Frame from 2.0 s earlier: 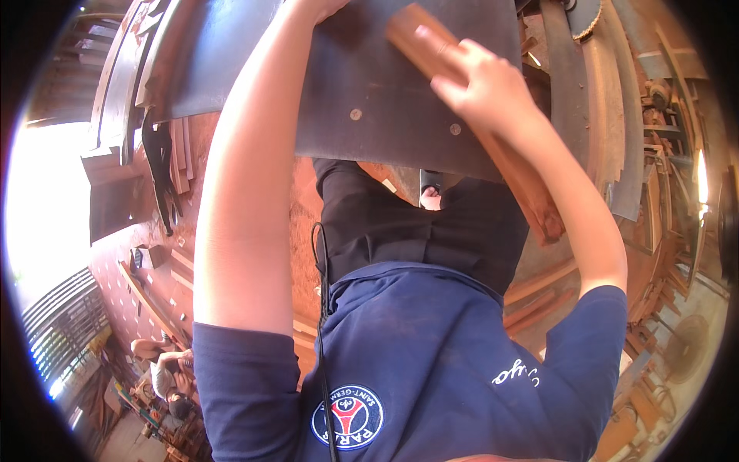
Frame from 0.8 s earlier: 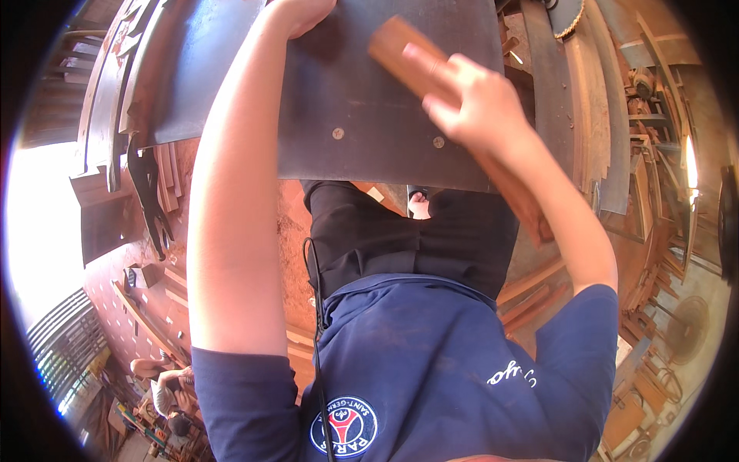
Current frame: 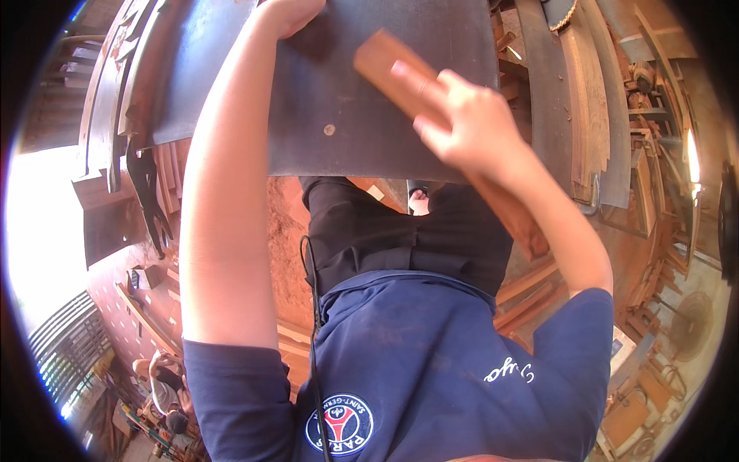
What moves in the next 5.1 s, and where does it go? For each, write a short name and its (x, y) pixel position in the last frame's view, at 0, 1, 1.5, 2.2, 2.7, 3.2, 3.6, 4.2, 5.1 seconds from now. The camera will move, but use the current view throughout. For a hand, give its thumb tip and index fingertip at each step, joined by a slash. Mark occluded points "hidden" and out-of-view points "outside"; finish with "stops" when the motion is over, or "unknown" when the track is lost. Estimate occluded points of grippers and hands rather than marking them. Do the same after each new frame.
reddish-brown wooden block: (458, 136) (440, 136) (464, 61) (479, 67) (436, 90) (444, 67) (409, 78) (408, 173) (404, 56)
left hand: (299, 14)/outside (282, 18)/outside (286, 12)/outside (302, 8)/outside (293, 16)/outside outside outside outside outside
right hand: (423, 123)/(396, 67) (405, 140)/(362, 90) (418, 13)/outside (431, 12)/outside (393, 75)/(357, 32) (388, 33)/outside (356, 57)/(324, 22) (369, 186)/(311, 178) (346, 65)/(310, 37)

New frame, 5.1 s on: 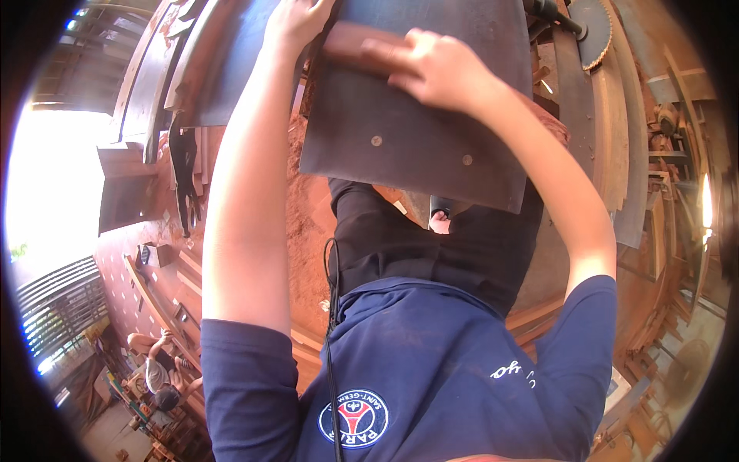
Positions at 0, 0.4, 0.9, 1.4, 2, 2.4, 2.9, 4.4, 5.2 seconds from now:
reddish-brown wooden block: (450, 79) (436, 92) (433, 90) (432, 86) (433, 108) (430, 110) (459, 38) (461, 171) (441, 16)
right hand: (397, 78)/(368, 47) (377, 96)/(340, 70) (387, 96)/(343, 74) (384, 96)/(343, 72) (397, 126)/(360, 109) (390, 130)/(357, 97) (396, 26)/outside (435, 198)/(402, 161) (461, 17)/outside

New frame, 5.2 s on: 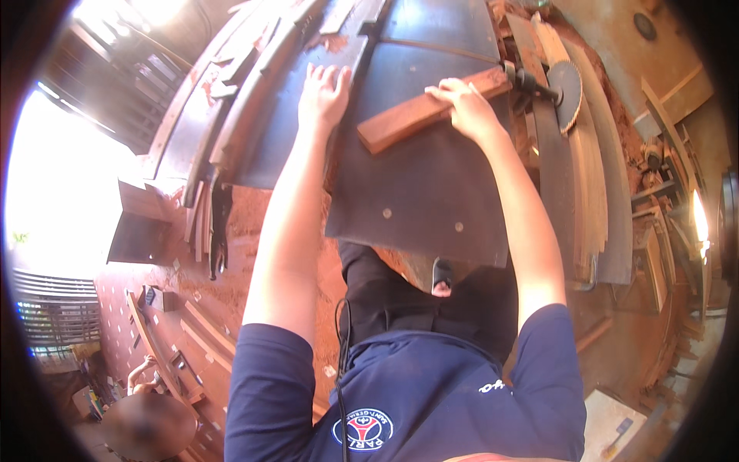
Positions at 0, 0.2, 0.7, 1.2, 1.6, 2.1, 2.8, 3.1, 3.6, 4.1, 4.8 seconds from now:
reddish-brown wooden block: (436, 107) (440, 115) (464, 183) (463, 174) (464, 201) (472, 168) (471, 212) (471, 161) (465, 219) (464, 207) (471, 174)
left hand: (348, 74)/(337, 68) (355, 79)/(344, 76) (426, 191)/(411, 151) (418, 185)/(411, 155) (425, 212)/(413, 181) (436, 180)/(428, 151) (427, 223)/(425, 191) (432, 173)/(420, 144) (426, 233)/(417, 199) (429, 224)/(417, 194) (439, 188)/(425, 159)
right hand: (452, 107)/(429, 91) (453, 118)/(433, 98) (463, 199)/(459, 171) (466, 186)/(454, 161) (466, 215)/(454, 184) (474, 179)/(460, 152) (465, 225)/(452, 193) (467, 175)/(450, 144) (454, 234)/(445, 199) (455, 225)/(447, 192) (460, 191)/(454, 159)

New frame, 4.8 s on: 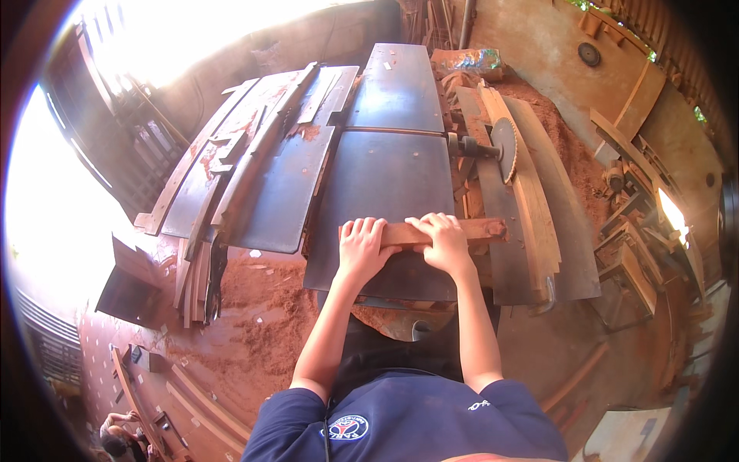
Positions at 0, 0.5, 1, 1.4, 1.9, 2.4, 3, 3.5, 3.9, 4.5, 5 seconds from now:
reddish-brown wooden block: (424, 232) (424, 264) (422, 251) (425, 283) (418, 238) (416, 280) (415, 275) (414, 239) (419, 297) (415, 224) (415, 297)
left hand: (398, 247)/(384, 224) (399, 281)/(384, 254) (397, 270)/(381, 246) (395, 298)/(381, 270) (390, 250)/(376, 226) (387, 297)/(374, 268) (388, 292)/(374, 264) (389, 255)/(373, 231) (387, 312)/(373, 284) (387, 237)/(374, 215) (384, 312)/(371, 282)
right hand: (417, 248)/(408, 221) (417, 278)/(407, 249) (420, 266)/(407, 240) (422, 298)/(428, 272) (437, 248)/(448, 225) (437, 293)/(449, 266) (435, 287)/(447, 262) (434, 248)/(444, 225) (438, 304)/(451, 278) (434, 231)/(443, 210) (434, 306)/(450, 281)

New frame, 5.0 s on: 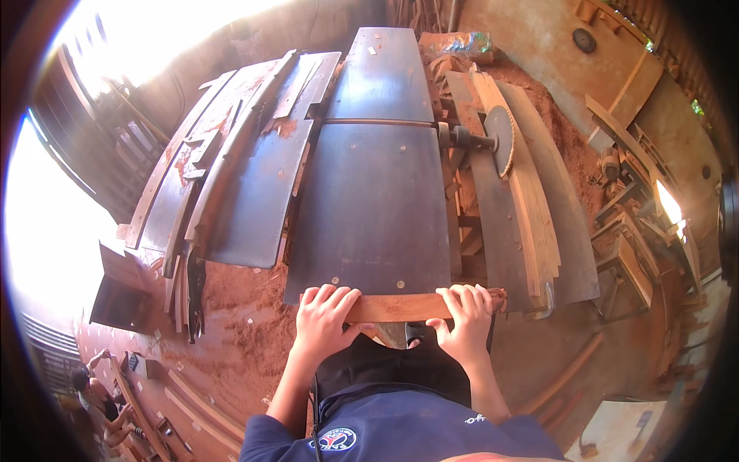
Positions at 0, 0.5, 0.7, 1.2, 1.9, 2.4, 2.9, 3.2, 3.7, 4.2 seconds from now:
reddish-brown wooden block: (404, 307) (399, 231) (402, 271) (404, 242) (406, 292) (400, 235) (404, 250) (402, 233) (407, 260) (407, 273)
left hand: (372, 323)/(356, 292) (372, 247)/(356, 224) (372, 289)/(355, 262) (376, 257)/(361, 230) (371, 313)/(381, 286) (369, 251)/(372, 227) (374, 265)/(378, 240) (373, 249)/(376, 224) (379, 277)/(382, 251) (378, 294)/(380, 267)
right hand: (425, 315)/(441, 289) (423, 235)/(431, 213) (425, 279)/(435, 254) (427, 248)/(436, 224) (433, 306)/(429, 282) (424, 241)/(421, 219) (429, 258)/(428, 235) (429, 240)/(426, 219) (434, 268)/(433, 243) (435, 282)/(432, 258)

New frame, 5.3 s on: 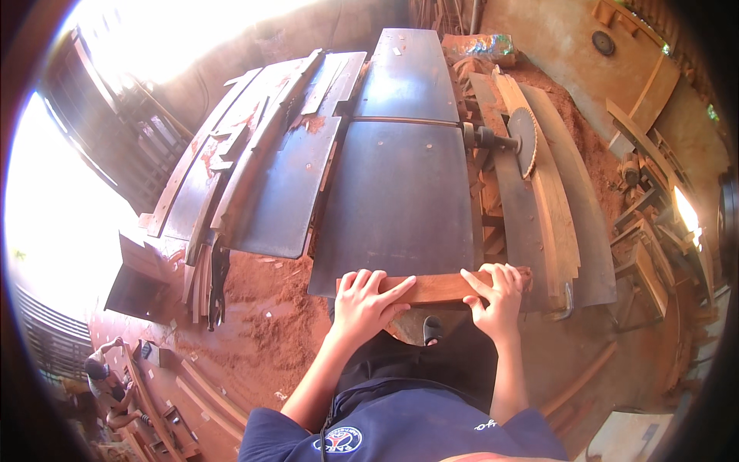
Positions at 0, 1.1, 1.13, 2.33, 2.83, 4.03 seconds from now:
reddish-brown wooden block: (435, 288) (441, 289) (442, 287) (443, 255) (441, 247) (438, 230)
left hand: (407, 304)/(413, 276) (403, 296)/(407, 275) (402, 292)/(406, 272) (403, 234)/(383, 248) (406, 235)/(384, 234) (399, 213)/(379, 219)
right hand: (464, 295)/(462, 271) (468, 313)/(473, 282) (469, 313)/(474, 280) (477, 259)/(476, 244) (474, 236)/(477, 237) (468, 213)/(474, 221)

